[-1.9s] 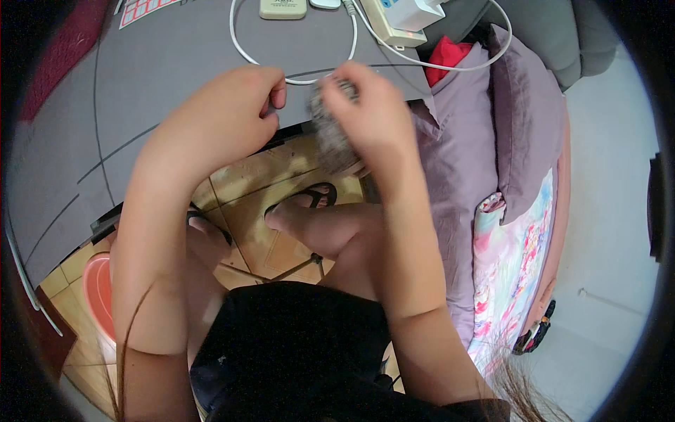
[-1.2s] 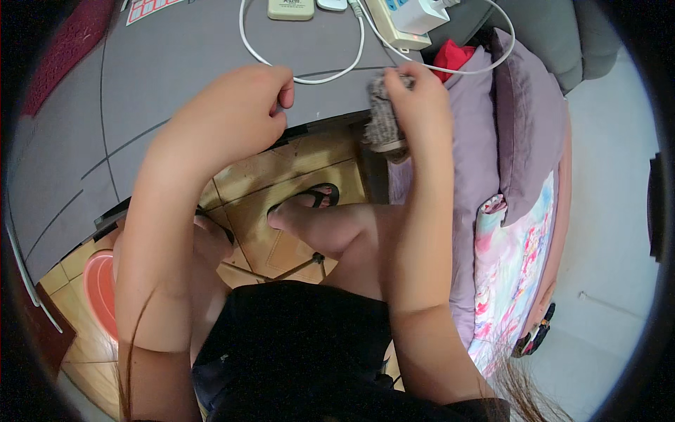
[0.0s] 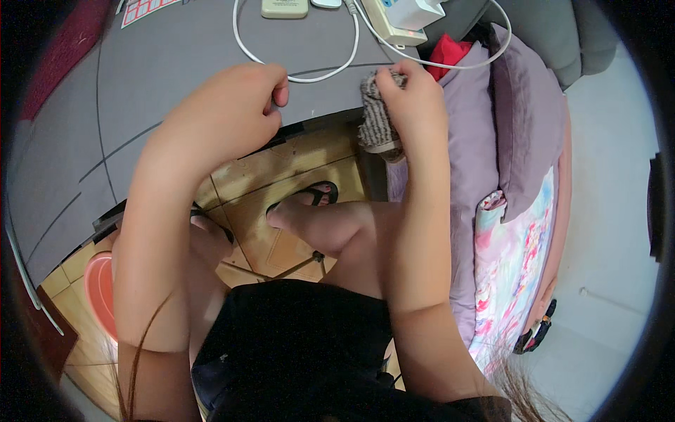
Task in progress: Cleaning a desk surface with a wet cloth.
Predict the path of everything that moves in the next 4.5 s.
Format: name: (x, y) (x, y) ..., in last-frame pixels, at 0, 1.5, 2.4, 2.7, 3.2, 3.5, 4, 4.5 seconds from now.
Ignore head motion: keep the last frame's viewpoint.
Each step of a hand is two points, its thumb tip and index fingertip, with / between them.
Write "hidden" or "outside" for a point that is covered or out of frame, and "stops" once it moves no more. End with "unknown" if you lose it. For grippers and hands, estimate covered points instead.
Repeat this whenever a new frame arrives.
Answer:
grey striped cleaning cloth: (379, 114) (296, 145) (364, 113) (320, 125) (358, 118) (316, 160) (331, 113) (331, 121)
right hand: (371, 71)/(380, 73) (285, 98)/(310, 100) (350, 70)/(360, 72) (327, 73)/(334, 88) (365, 76)/(364, 85) (247, 121)/(253, 127) (351, 28)/(325, 39) (390, 26)/(314, 47)

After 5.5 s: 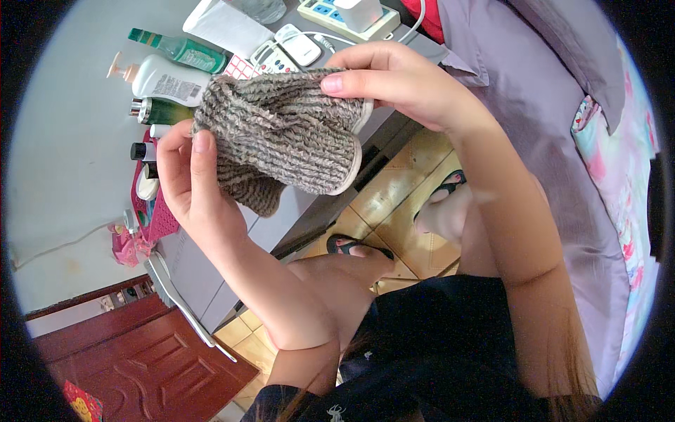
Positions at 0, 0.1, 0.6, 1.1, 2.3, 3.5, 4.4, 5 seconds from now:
grey striped cleaning cloth: (280, 135) (287, 140) (313, 157) (363, 148) (294, 189) (367, 105) (242, 180) (212, 171)
left hand: (200, 135)/(197, 124) (203, 135)/(202, 125) (200, 132)/(196, 111) (333, 152)/(320, 151) (201, 161)/(236, 138) (305, 155)/(317, 116) (194, 207)/(197, 200) (198, 214)/(195, 215)
right hand: (325, 93)/(311, 96) (324, 91)/(309, 96) (333, 99)/(315, 90) (326, 100)/(314, 86) (315, 178)/(301, 147) (403, 0)/(343, 34) (244, 136)/(251, 139) (240, 153)/(260, 151)

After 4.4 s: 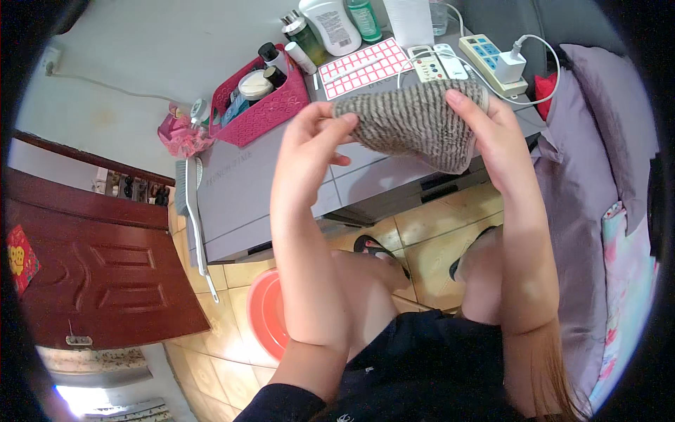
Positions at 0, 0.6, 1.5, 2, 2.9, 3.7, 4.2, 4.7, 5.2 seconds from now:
grey striped cleaning cloth: (413, 122) (352, 107) (360, 130) (361, 165) (355, 143) (365, 183) (374, 163) (375, 159) (357, 149)
left hand: (353, 116)/(348, 115) (312, 133)/(306, 134) (390, 128)/(376, 102) (389, 166)/(371, 138) (378, 119)/(357, 98) (376, 182)/(348, 158) (365, 136)/(341, 112) (356, 112)/(334, 88) (371, 163)/(347, 137)
right hand: (447, 94)/(432, 101) (390, 109)/(397, 119) (386, 121)/(387, 100) (381, 159)/(374, 133) (378, 137)/(376, 111) (362, 179)/(366, 146) (344, 128)/(350, 100) (339, 109)/(337, 78) (356, 168)/(357, 132)

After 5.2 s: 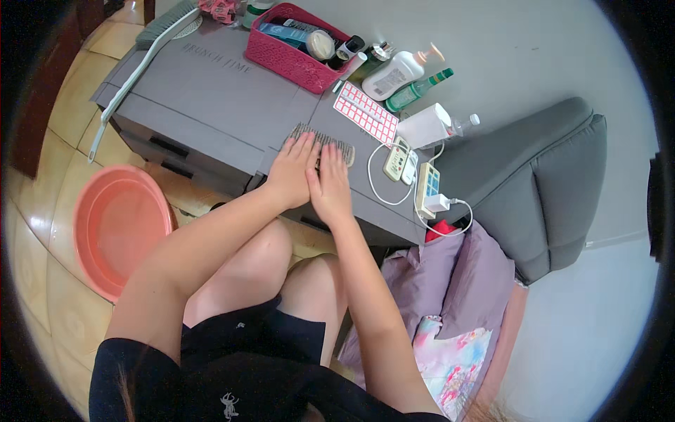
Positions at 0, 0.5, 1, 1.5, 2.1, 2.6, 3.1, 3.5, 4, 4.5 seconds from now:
left hand: (317, 171)/(319, 141) (322, 148)/(324, 122) unknown
right hand: (311, 167)/(329, 145) (321, 139)/(331, 125) (322, 138)/(333, 126) (307, 165)/(324, 150) (319, 142)/(337, 127) (329, 126)/(349, 111) (331, 119)/(352, 105) (317, 136)/(333, 125) (298, 194)/(329, 172) (316, 279)/(335, 262)

